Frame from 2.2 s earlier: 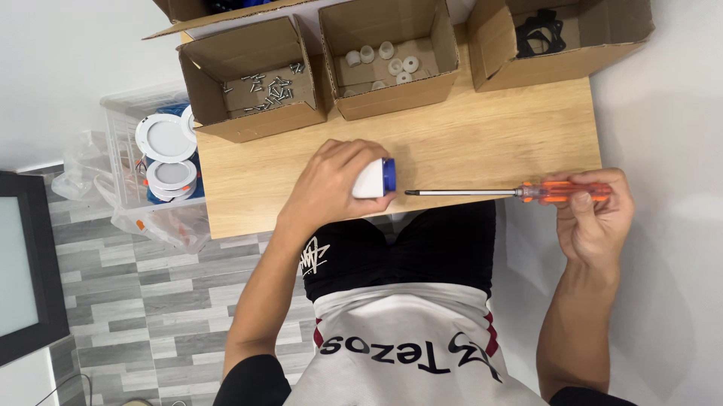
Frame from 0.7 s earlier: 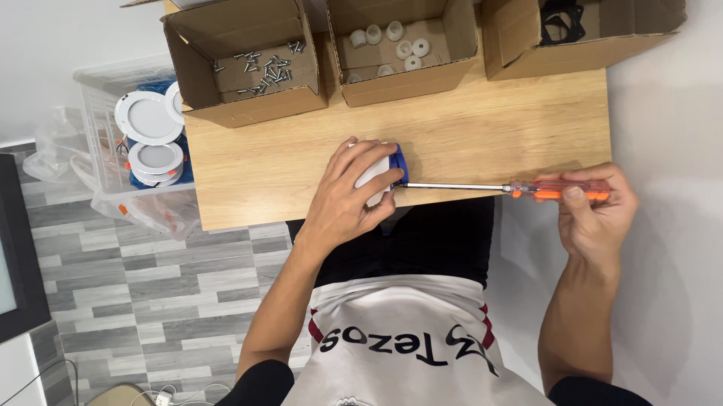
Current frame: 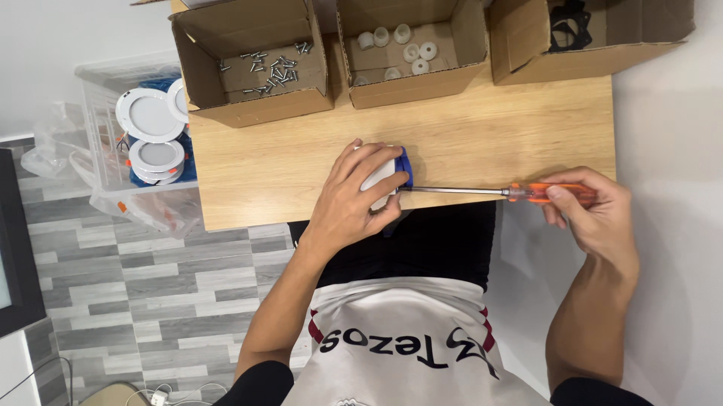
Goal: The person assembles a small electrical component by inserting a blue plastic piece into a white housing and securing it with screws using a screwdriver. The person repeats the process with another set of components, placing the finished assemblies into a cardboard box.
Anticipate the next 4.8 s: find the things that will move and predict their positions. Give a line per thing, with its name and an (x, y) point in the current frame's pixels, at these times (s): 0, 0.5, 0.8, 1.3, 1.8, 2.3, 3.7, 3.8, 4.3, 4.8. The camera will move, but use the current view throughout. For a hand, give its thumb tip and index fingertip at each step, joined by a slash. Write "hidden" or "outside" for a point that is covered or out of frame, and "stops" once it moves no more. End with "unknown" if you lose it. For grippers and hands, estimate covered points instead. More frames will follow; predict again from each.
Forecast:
orange-handled screwdriver: (503, 192) (501, 186) (502, 189) (501, 191) (501, 191) (500, 187) (506, 185) (512, 185) (517, 187) (523, 151)
small metal screw: hidden hidden hidden hidden hidden hidden (406, 189) (406, 188) (408, 191) (323, 103)
left hand: (395, 190)/(405, 178) (395, 189)/(405, 177) (394, 190)/(402, 180) (394, 188)/(404, 180) (395, 187)/(404, 182) (396, 190)/(404, 182) (398, 188)/(403, 185) (400, 186)/(403, 186) (404, 187)/(403, 192) (323, 106)/(316, 109)
right hand: (551, 186)/(547, 186) (544, 200)/(542, 171) (544, 195)/(550, 185) (544, 192)/(540, 181) (547, 180)/(534, 185) (543, 193)/(540, 167) (557, 175)/(552, 174) (561, 186)/(564, 182) (574, 192)/(583, 186) (570, 165)/(579, 164)

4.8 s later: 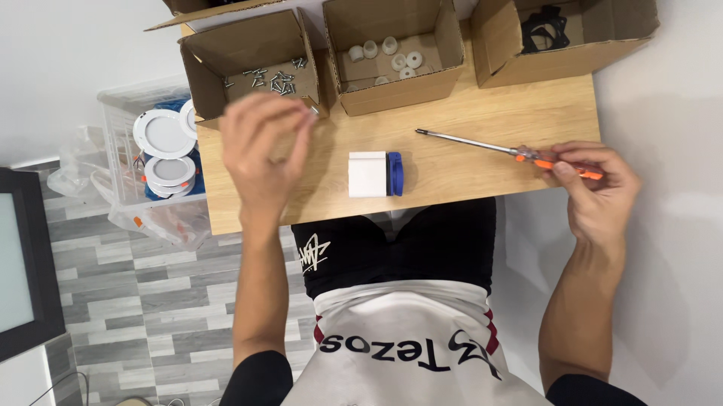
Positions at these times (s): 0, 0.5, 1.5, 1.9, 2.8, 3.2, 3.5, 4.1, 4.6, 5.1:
orange-handled screwdriver: (511, 151) (487, 143) (473, 136) stops
white plastic housing: (367, 175) (367, 175) (360, 170) (350, 164) (331, 154) stops
blue socket with hinged lid: (395, 174) (395, 174) (400, 174) (403, 171) (418, 179) (416, 171) (419, 169) (429, 170) (401, 212) (372, 218)
black rubber gasket: (387, 174) (387, 174) (394, 174) (402, 171) (416, 185) (383, 150) (506, 85) (584, 17) hidden hidden
left hand: (313, 113)/(306, 116) (308, 109)/(296, 124) (367, 153)/(373, 146) (362, 156)/(371, 144) (400, 167)/(416, 162) (341, 149)/(353, 145) (442, 83)/(463, 72) (473, 115)/(472, 97) (414, 238)/(387, 189) (386, 236)/(362, 186)
right hand: (556, 162)/(564, 160) (517, 162)/(521, 151) (394, 199)/(393, 147) (398, 196)/(401, 146) (407, 208)/(424, 153) (405, 194)/(424, 149) (402, 191)/(422, 147) (406, 189)/(428, 141) (384, 236)/(408, 184) (478, 153)/(505, 127)

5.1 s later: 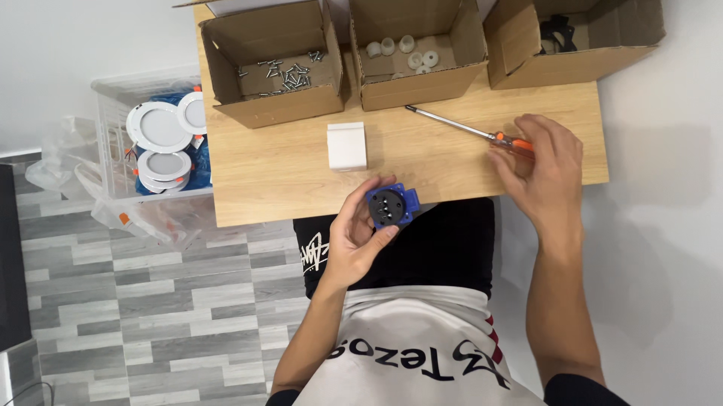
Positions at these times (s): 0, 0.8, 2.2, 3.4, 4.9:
orange-handled screwdriver: (486, 135) (453, 256) (435, 277) (433, 250) (436, 261)
blue socket with hinged lid: (392, 206) (392, 208) (406, 218) (402, 185) (399, 179)
left hand: (399, 228)/(377, 178) (370, 201)/(392, 175) (393, 211)/(402, 203) (390, 177)/(398, 171) (374, 175)/(398, 158)
right hand: (489, 150)/(517, 125) (459, 279)/(459, 241) (441, 307)/(438, 269) (441, 284)/(439, 250) (440, 289)/(434, 257)

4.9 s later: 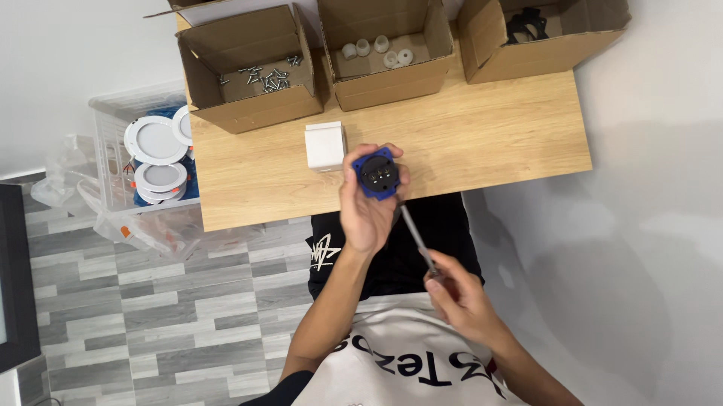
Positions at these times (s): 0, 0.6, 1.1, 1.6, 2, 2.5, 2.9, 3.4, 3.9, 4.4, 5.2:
orange-handled screwdriver: (426, 257) (482, 231) (452, 248) (490, 206) (496, 195) (487, 212) (490, 206) (499, 205) (499, 157) (498, 161) (504, 170)
blue socket with hinged lid: (377, 174) (386, 202) (398, 217) (423, 225) (424, 225) (418, 221) (420, 221) (430, 227) (431, 225) (431, 228) (431, 231)
left hand: (351, 171)/(375, 153) (365, 222)/(388, 170) (378, 236)/(406, 186) (400, 228)/(411, 199) (400, 228)/(412, 198) (390, 225)/(406, 190) (407, 243)/(408, 191) (415, 252)/(418, 204) (418, 250)/(422, 207) (418, 254)/(423, 209) (419, 260)/(424, 213)
right hand: (429, 285)/(422, 252) (451, 250)/(453, 238) (423, 220)/(421, 216) (451, 214)/(448, 213) (451, 214)/(447, 202) (429, 247)/(439, 205) (426, 245)/(441, 207) (442, 234)/(453, 207) (461, 171)/(461, 180) (461, 177)/(460, 185) (465, 199)/(462, 196)

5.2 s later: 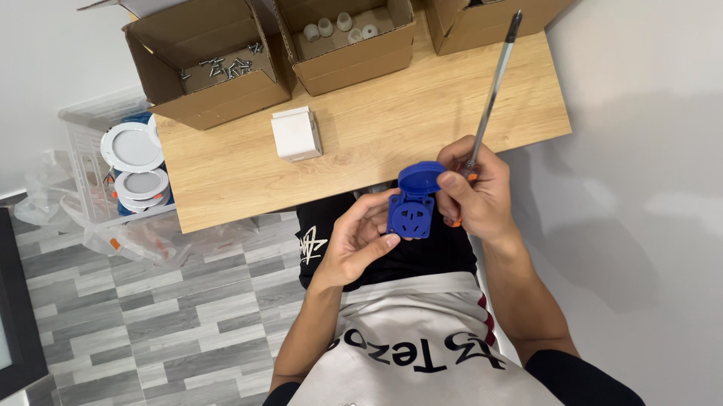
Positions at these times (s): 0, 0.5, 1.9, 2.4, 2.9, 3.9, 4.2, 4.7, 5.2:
orange-handled screwdriver: (479, 138) (465, 173) (454, 178) (466, 172) (444, 191) (426, 109) (427, 106) (421, 115) (421, 115)
white plastic housing: (296, 133) (296, 133) (296, 133) (296, 133) (296, 133) (296, 133) (296, 133) (306, 139) (364, 199)
blue socket with hinged lid: (411, 209) (405, 210) (396, 199) (396, 189) (381, 192) (201, 24) outside outside hidden
left hand: (401, 239)/(402, 191) (391, 239)/(392, 186) (381, 210)/(408, 206) (381, 208)/(392, 210) (384, 205)/(379, 168) unknown
right hand: (441, 171)/(439, 170) (418, 228)/(430, 182) (410, 217)/(417, 173) (411, 211)/(414, 174) (395, 197)/(392, 188) (426, 106)/(423, 99) (428, 104)/(425, 99) (415, 119)/(412, 116) (382, 230)/(391, 184)

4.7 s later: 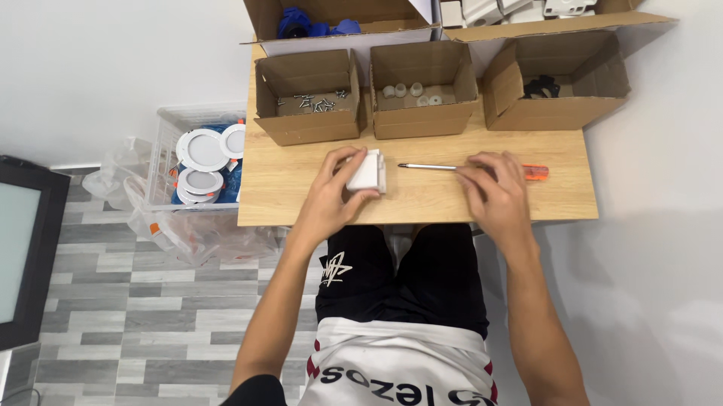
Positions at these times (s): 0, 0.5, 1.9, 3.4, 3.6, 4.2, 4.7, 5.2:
white plastic housing: (366, 171) (408, 227) (418, 251) (414, 247) (416, 247) (416, 249) stops
left hand: (377, 194)/(365, 149) (414, 257)/(402, 199) (422, 272)/(411, 229) (418, 270)/(398, 221) (420, 272)/(401, 223) (420, 275)/(403, 229) (419, 272)/(405, 231) (421, 275)/(408, 233)
right hand: (460, 176)/(458, 173) (419, 258)/(436, 219) (429, 278)/(446, 246) (423, 271)/(424, 273) (421, 274)/(407, 280) (424, 276)/(407, 283) (427, 273)/(412, 267) (428, 280)/(414, 256)

